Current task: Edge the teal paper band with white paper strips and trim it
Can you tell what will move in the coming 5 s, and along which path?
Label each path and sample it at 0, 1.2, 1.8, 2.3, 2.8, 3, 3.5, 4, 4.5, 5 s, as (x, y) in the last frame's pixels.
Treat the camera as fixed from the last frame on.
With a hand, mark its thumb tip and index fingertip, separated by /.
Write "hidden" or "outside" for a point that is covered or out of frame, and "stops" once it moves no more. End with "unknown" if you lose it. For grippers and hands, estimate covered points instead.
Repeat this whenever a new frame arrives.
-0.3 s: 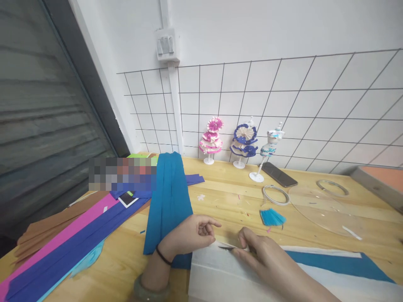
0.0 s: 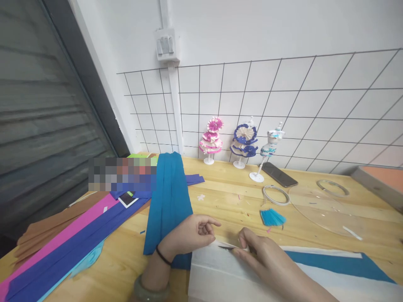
small thread snips: (236, 247) (243, 230) (235, 229) (235, 229) (234, 227) (235, 227) (239, 228) (254, 238) (236, 233) (236, 230)
wide white paper sheet: (258, 279) (257, 266) (254, 266) (252, 265) (250, 263) (251, 263) (253, 264) (257, 264) (252, 266) (253, 266)
narrow white paper strip: (290, 248) (303, 250) (293, 249) (291, 248) (292, 248) (293, 248) (299, 250) (254, 234) (301, 250) (301, 250)
left hand: (215, 239)/(222, 227) (222, 224)/(217, 212) (223, 225)/(216, 206) (222, 225)/(214, 205) (221, 224)/(216, 214) (222, 224)/(219, 218) (219, 221)/(215, 216) (216, 220)/(213, 214) (217, 217)/(214, 217) (217, 218)/(215, 213)
right hand: (237, 247)/(247, 254) (245, 231)/(250, 235) (235, 227)/(240, 228) (235, 228)/(240, 228) (237, 226)/(242, 229) (237, 226)/(242, 228) (241, 227)/(245, 227) (258, 238)/(259, 238) (238, 233)/(232, 234) (238, 229)/(241, 235)

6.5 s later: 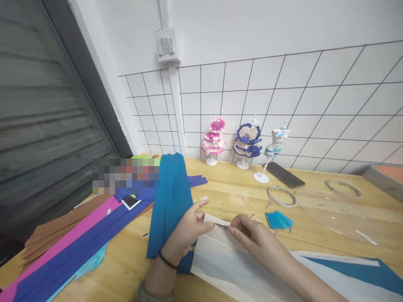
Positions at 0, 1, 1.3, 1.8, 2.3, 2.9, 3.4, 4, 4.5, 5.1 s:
small thread snips: (228, 228) (225, 226) (225, 225) (225, 224) (223, 224) (221, 223) (219, 223) (232, 215) (321, 226) (312, 219)
wide white paper sheet: hidden (257, 273) (257, 273) (256, 272) (254, 272) (253, 271) (253, 270) (284, 275) stops
narrow white paper strip: hidden (295, 253) (295, 253) (296, 253) (296, 254) (294, 254) (294, 253) (298, 254) (274, 238) (272, 236)
right hand: (231, 227)/(235, 235) (227, 224)/(228, 234) (227, 224)/(229, 228) (226, 225)/(228, 225) (223, 224)/(226, 224) (223, 224)/(226, 222) (221, 222)/(224, 222) (234, 215)/(236, 218) (324, 231)/(320, 228) (316, 221)/(314, 220)

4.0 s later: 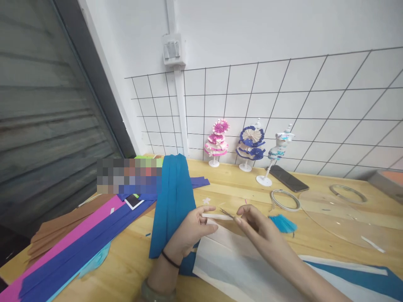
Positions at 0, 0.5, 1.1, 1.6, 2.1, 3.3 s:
small thread snips: (235, 217) (326, 231) (316, 224) stops
narrow white paper strip: (302, 258) (277, 241) (276, 240) (272, 246) (252, 234) (281, 245)
left hand: (220, 224)/(216, 210) (210, 211)/(209, 212) (210, 208)/(206, 209) (202, 200)/(199, 200) (194, 197)/(193, 198) (194, 203)/(193, 201)
right hand: (237, 217)/(239, 220) (329, 236)/(325, 233) (320, 226)/(318, 225) (249, 212)/(240, 214) (244, 230)/(252, 245) (396, 293)/outside

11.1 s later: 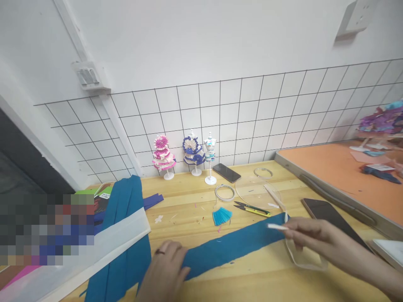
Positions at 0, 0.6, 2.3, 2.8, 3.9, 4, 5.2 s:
narrow white paper strip: (306, 268) (283, 249) (282, 239) (255, 251) (257, 244) (250, 247) (239, 254)
teal paper band: (217, 252) (223, 249) (236, 241) (238, 240) (243, 238) (241, 239) (239, 239)
left hand: (185, 270)/(190, 254) outside/(217, 265) (196, 276)/(198, 257) (174, 265)/(175, 267) (178, 277)/(176, 244) (178, 272)/(176, 245) (171, 274)/(174, 252)
right hand: (279, 238)/(288, 254) (231, 264)/(240, 279) (227, 255)/(233, 265) (199, 275)/(205, 282) (198, 257)/(208, 268) (191, 268)/(206, 277) (184, 279)/(190, 286)

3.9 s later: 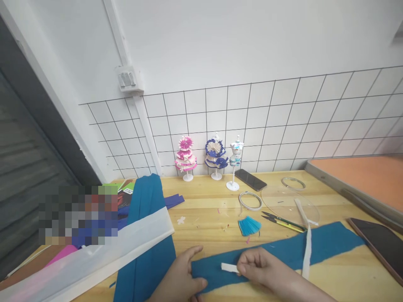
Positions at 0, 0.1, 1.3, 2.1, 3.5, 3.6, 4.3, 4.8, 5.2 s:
narrow white paper strip: (306, 264) (298, 266) (279, 271) (278, 273) (261, 277) (261, 275) (255, 273) (255, 274) (252, 275)
teal paper band: (280, 253) (279, 255) (278, 254) (271, 256) (266, 260) stops
left hand: (207, 285)/(201, 249) (208, 279)/(201, 250) (202, 281)/(200, 257) (200, 291)/(198, 255) (195, 286)/(193, 253) (194, 286)/(192, 253) (193, 284)/(192, 252) (195, 284)/(192, 253) (192, 288)/(192, 251)
right hand: (233, 267)/(243, 281) (227, 279)/(242, 291) (214, 288)/(222, 298) (221, 281)/(231, 296) (315, 268)/(324, 279) (315, 266)/(324, 276) (311, 263)/(326, 271) (313, 265)/(328, 270) (311, 265)/(323, 268)

